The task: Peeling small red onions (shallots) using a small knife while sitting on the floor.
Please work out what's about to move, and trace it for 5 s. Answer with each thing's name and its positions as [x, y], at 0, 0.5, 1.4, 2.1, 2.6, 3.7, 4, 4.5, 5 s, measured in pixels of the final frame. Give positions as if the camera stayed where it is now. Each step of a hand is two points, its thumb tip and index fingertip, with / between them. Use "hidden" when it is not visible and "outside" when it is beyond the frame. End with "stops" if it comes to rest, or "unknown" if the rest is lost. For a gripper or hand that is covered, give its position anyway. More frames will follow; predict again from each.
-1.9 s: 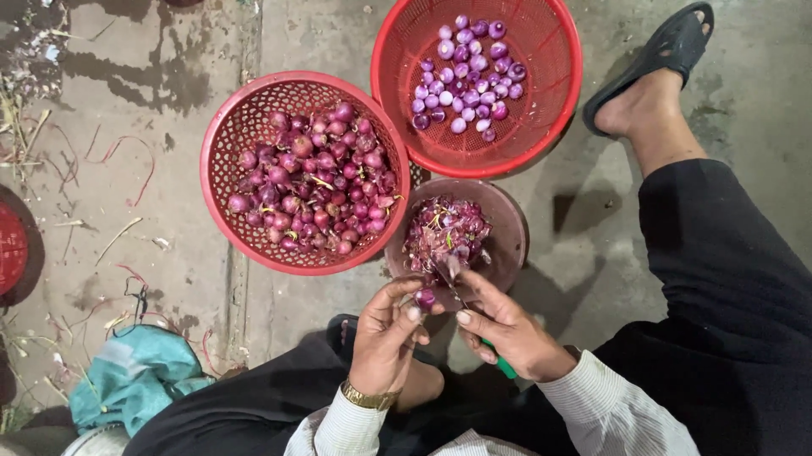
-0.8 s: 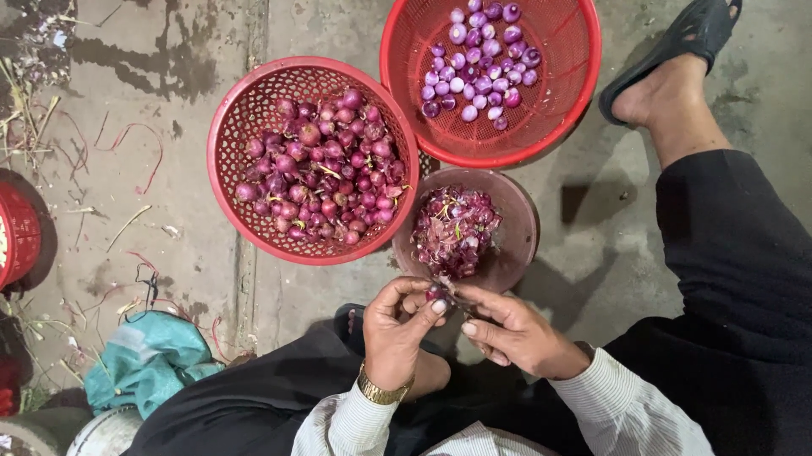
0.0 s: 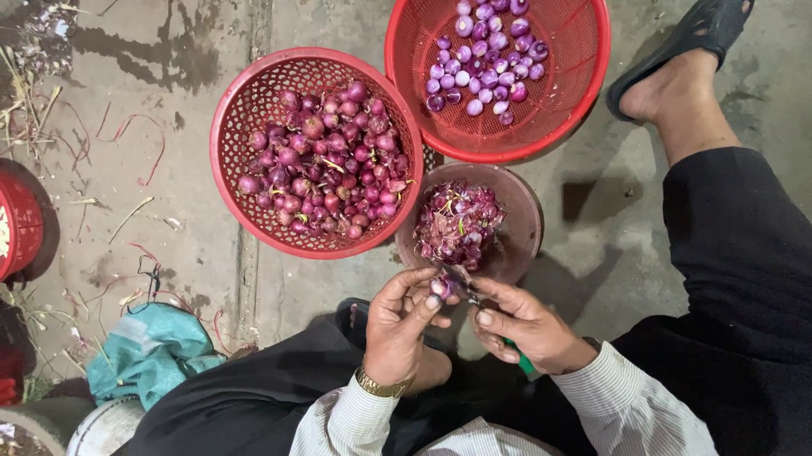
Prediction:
right hand: [482, 317]/[456, 283] [486, 307]/[473, 267] [476, 328]/[456, 284] [477, 329]/[458, 278] [483, 322]/[459, 276] [474, 324]/[453, 274] [475, 313]/[454, 275] [474, 324]/[449, 270] [482, 309]/[457, 277]

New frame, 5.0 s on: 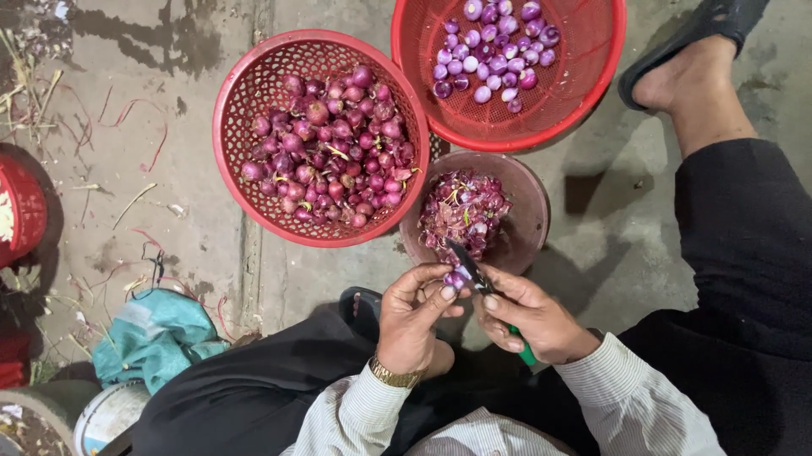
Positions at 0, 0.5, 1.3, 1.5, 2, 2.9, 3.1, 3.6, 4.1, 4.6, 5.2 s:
right hand: [488, 302]/[462, 270] [489, 303]/[460, 275] [488, 292]/[471, 249] [482, 312]/[462, 262] [484, 297]/[466, 258] [491, 300]/[478, 250] [488, 308]/[471, 262] [487, 322]/[466, 269] [484, 302]/[466, 258] [480, 319]/[462, 269] [482, 305]/[467, 263]

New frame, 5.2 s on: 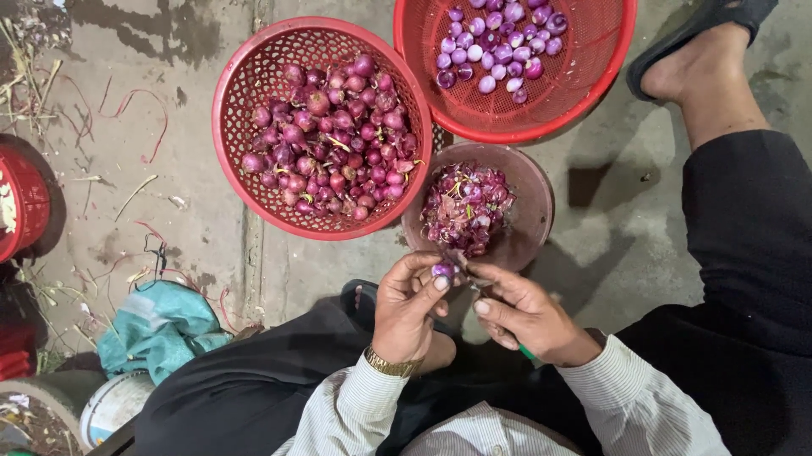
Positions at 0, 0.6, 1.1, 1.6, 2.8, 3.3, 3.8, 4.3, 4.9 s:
small green-handled knife: [487, 301] [498, 275] [495, 254] [481, 274] [474, 302] [487, 303] [482, 305] stops
small shallot: [443, 271] [452, 221] hidden hidden hidden hidden hidden hidden hidden
small shallot: hidden hidden hidden [345, 199] [435, 281] [445, 282] [418, 260] [436, 277] [445, 285]
left hand: [443, 282]/[437, 260] [440, 225]/[442, 208] [311, 185]/[298, 184] [376, 201]/[357, 179] [453, 294]/[429, 272] [452, 297]/[439, 267] [420, 270]/[403, 251] [459, 294]/[429, 271] [457, 298]/[437, 293]
right hand: [482, 302]/[466, 259] [493, 254]/[480, 234] [470, 268]/[490, 224] [473, 270]/[462, 236] [472, 313]/[453, 267] [480, 289]/[465, 256] [483, 314]/[474, 256] [471, 319]/[455, 266] [470, 309]/[460, 278]

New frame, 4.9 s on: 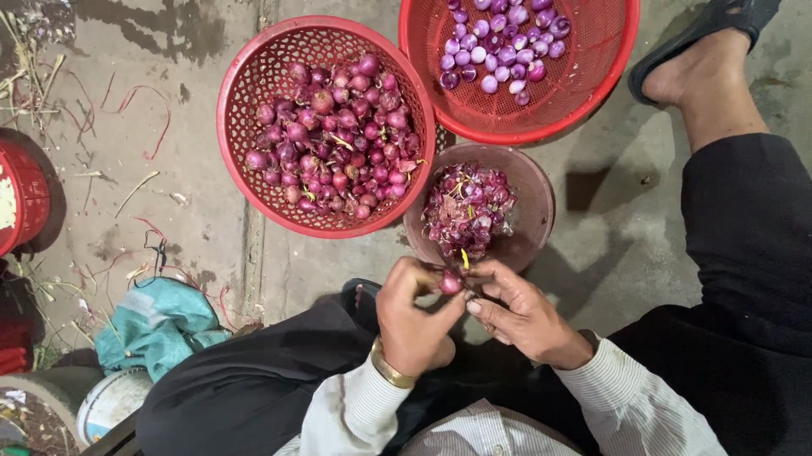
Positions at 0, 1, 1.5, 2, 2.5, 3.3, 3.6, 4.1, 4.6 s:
small green-handled knife: [482, 299] [478, 295] [489, 297] [491, 287] [490, 293] [502, 276] [491, 298] stops
small shallot: [450, 282] [443, 272] [449, 272] [452, 273] [448, 271] [445, 266] [448, 265] stops
left hand: [462, 295]/[442, 290] [460, 286]/[439, 257] [452, 285]/[441, 258] [445, 286]/[442, 253] [452, 284]/[441, 253] [443, 284]/[437, 245] [449, 284]/[439, 253] stops
right hand: [474, 306]/[464, 275] [480, 310]/[460, 262] [489, 296]/[471, 260] [488, 284]/[473, 252] [489, 289]/[474, 253] [498, 268]/[489, 229] [492, 299]/[481, 247] [492, 299]/[481, 247] [496, 293]/[487, 250]

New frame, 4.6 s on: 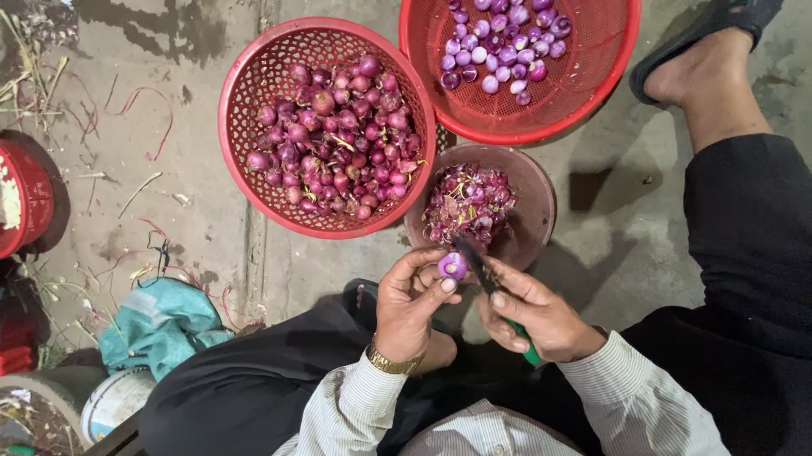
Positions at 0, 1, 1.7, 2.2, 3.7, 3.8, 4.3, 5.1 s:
small green-handled knife: [495, 294] [499, 282] [509, 272] [513, 259] [486, 297] [489, 292] [477, 302] [496, 299]
small shallot: [453, 266] [441, 263] [431, 265] [457, 188] [476, 97] stops
left hand: [451, 282]/[442, 250] [436, 281]/[434, 247] [431, 277]/[423, 249] [451, 198]/[442, 165] [440, 286]/[428, 263] [436, 283]/[427, 263] [446, 290]/[429, 266] [442, 279]/[426, 256]
right hand: [496, 293]/[486, 249] [496, 278]/[486, 240] [501, 265]/[497, 229] [515, 235]/[497, 256] [490, 293]/[469, 262] [495, 291]/[476, 257] [481, 318]/[462, 268] [483, 287]/[470, 242]

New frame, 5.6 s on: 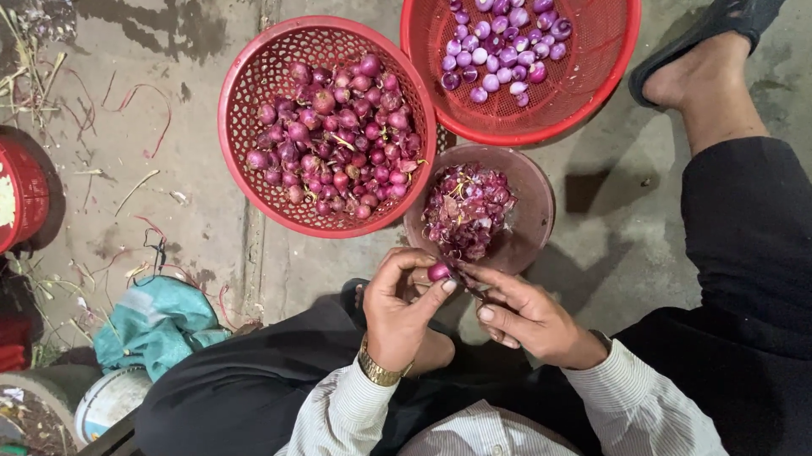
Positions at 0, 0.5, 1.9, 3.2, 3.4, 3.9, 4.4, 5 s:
small green-handled knife: [483, 299] [491, 307] [492, 303] [498, 282] [492, 301] [497, 291] [494, 292] [502, 288]
small shallot: [439, 272] [450, 284] [450, 266] [449, 274] [448, 273] [455, 269] [441, 263] [434, 263]
left hand: [454, 283]/[432, 265] [460, 293]/[453, 278] [451, 280]/[444, 253] [449, 287]/[436, 254] [454, 287]/[440, 262] [446, 282]/[443, 253] [437, 277]/[434, 244] [432, 272]/[425, 247]
right hand: [484, 310]/[462, 262] [481, 303]/[471, 274] [485, 312]/[468, 248] [494, 277]/[478, 241] [489, 308]/[471, 246] [492, 284]/[474, 248] [489, 289]/[474, 252] [496, 280]/[488, 233]

